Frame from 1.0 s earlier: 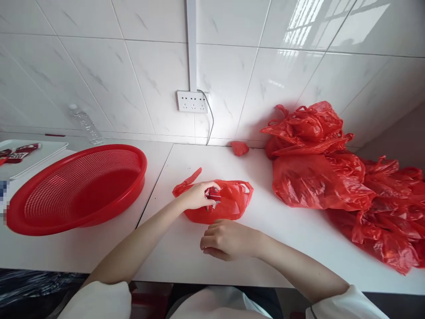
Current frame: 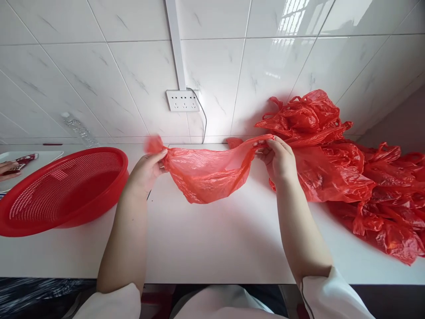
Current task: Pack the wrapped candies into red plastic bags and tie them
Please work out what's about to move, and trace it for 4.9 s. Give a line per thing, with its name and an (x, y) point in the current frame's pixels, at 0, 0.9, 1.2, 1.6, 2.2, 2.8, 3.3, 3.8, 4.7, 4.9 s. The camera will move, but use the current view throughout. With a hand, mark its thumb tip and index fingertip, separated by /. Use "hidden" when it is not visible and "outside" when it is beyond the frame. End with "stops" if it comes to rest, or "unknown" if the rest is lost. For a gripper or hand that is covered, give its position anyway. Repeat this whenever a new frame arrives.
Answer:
red plastic bag: (209, 175) (207, 186) (210, 186) (214, 179) (212, 189) (211, 183) (210, 185) (207, 192) (202, 191) (204, 198)
left hand: (169, 152)/(174, 156) (164, 188)/(178, 162) (199, 188)/(202, 177) (192, 153)/(195, 160) (209, 196)/(209, 175) (211, 175)/(211, 177) (214, 192)/(216, 173) (204, 175)/(205, 197) (192, 167)/(203, 170) (198, 173)/(208, 173)
right hand: (267, 139)/(262, 144) (262, 163)/(255, 146) (231, 196)/(224, 178) (235, 156)/(231, 160) (224, 176)/(218, 158) (213, 174)/(210, 176) (217, 167)/(220, 173) (221, 182)/(207, 169) (215, 190)/(227, 196) (220, 176)/(214, 174)

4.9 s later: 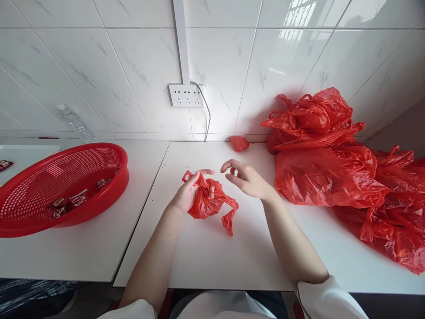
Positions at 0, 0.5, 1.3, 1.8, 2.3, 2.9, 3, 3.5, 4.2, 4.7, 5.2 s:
red plastic bag: (207, 199) (210, 194) (208, 200) (210, 194) (223, 189) (217, 200) (221, 196) outside hidden hidden hidden
red plastic bag: (239, 143) (239, 143) (239, 143) (239, 143) (239, 143) (239, 143) (239, 143) (239, 143) (237, 139) (227, 151) (209, 170)
left hand: (203, 173)/(213, 173) (203, 183)/(208, 180) (209, 179)/(203, 171) (206, 179)/(211, 185) (196, 170)/(192, 182) (215, 182)/(212, 187) (212, 180)/(211, 185) (213, 181)/(211, 186) (210, 184)/(209, 191) (204, 176)/(202, 175) (209, 178)/(204, 175)
right hand: (226, 178)/(219, 175) (216, 191)/(205, 178) (211, 190)/(210, 193) (224, 173)/(225, 171) (243, 180)/(244, 185) (219, 208)/(210, 190) (230, 203)/(218, 191) outside (237, 151)/(233, 145) (231, 157)/(232, 153) (226, 173)/(222, 172)

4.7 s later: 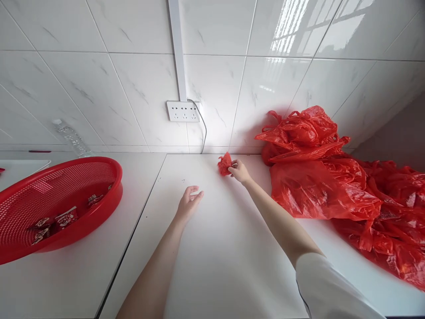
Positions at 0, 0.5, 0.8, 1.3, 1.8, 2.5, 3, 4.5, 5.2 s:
red plastic bag: (224, 165) (207, 186) (212, 191) (215, 198) (215, 204) (215, 205) (214, 203) (218, 200) (221, 195)
left hand: (202, 191)/(200, 190) (208, 193)/(203, 190) (212, 198)/(209, 199) (214, 207)/(213, 206) (209, 208)/(212, 212) (208, 203)/(213, 209) (210, 200)/(213, 200) (206, 204)/(207, 202) (199, 189)/(200, 189)
right hand: (229, 170)/(230, 167) (224, 189)/(220, 188) (221, 193)/(219, 194) (224, 200)/(222, 202) (224, 205)/(222, 207) (218, 205)/(219, 203) (221, 196)/(223, 197) (235, 196)/(232, 190) unknown

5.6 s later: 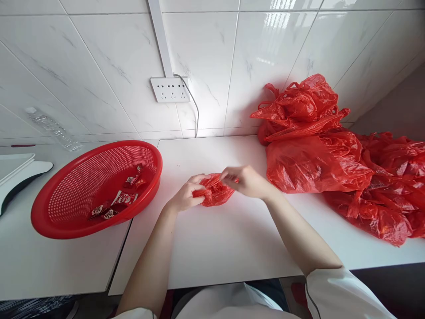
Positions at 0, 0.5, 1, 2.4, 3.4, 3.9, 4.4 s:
red plastic bag: (216, 190) (214, 189) (219, 165) (216, 190) (205, 211) (202, 226) (202, 226)
crumpled red plastic piece: hidden hidden (284, 137) (233, 145) stops
left hand: (204, 197)/(210, 200) (192, 200)/(197, 203) (205, 182)/(211, 174) (207, 197)/(202, 182) (186, 219)/(190, 204) (138, 171)/(136, 159) (135, 205)/(137, 188)
right hand: (226, 179)/(223, 182) (218, 183)/(221, 183) (296, 133)/(300, 125) (225, 169)/(226, 173) (230, 212)/(218, 192) (171, 223)/(162, 213) (129, 219)/(128, 209)

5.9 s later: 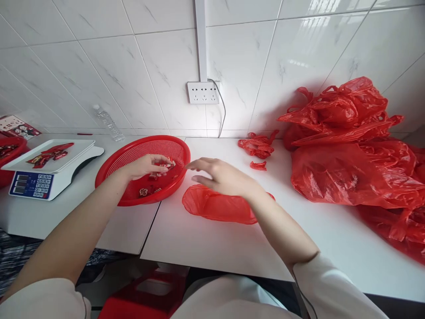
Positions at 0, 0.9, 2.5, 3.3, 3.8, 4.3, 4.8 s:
handful of wrapped candies: (161, 168) (229, 198) stops
handful of wrapped candies: (145, 191) (145, 191) hidden (202, 173) (217, 191) stops
left hand: (170, 172)/(173, 167) (157, 175)/(150, 167) unknown
right hand: (196, 178)/(185, 170) (174, 195)/(170, 185) (169, 192)/(165, 189) (222, 144)/(218, 149) (234, 172)/(229, 176) (251, 172)/(246, 175) (263, 170)/(256, 171)

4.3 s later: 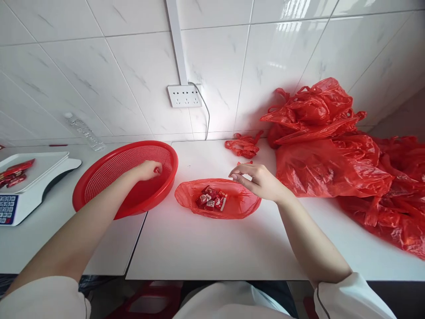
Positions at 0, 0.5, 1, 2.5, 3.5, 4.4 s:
red plastic bag: (218, 199) (218, 199) (220, 198) (222, 184) (218, 192) (216, 199)
left hand: (161, 171)/(161, 171) (226, 197)/(238, 180) (185, 201)/(182, 204) (191, 166)/(197, 171) (211, 179)/(213, 185) (217, 180)/(220, 189)
right hand: (235, 177)/(231, 180) (247, 174)/(241, 175) (258, 193)/(245, 180) (260, 164)/(255, 165) (235, 167)/(234, 175) (222, 180)/(212, 177)

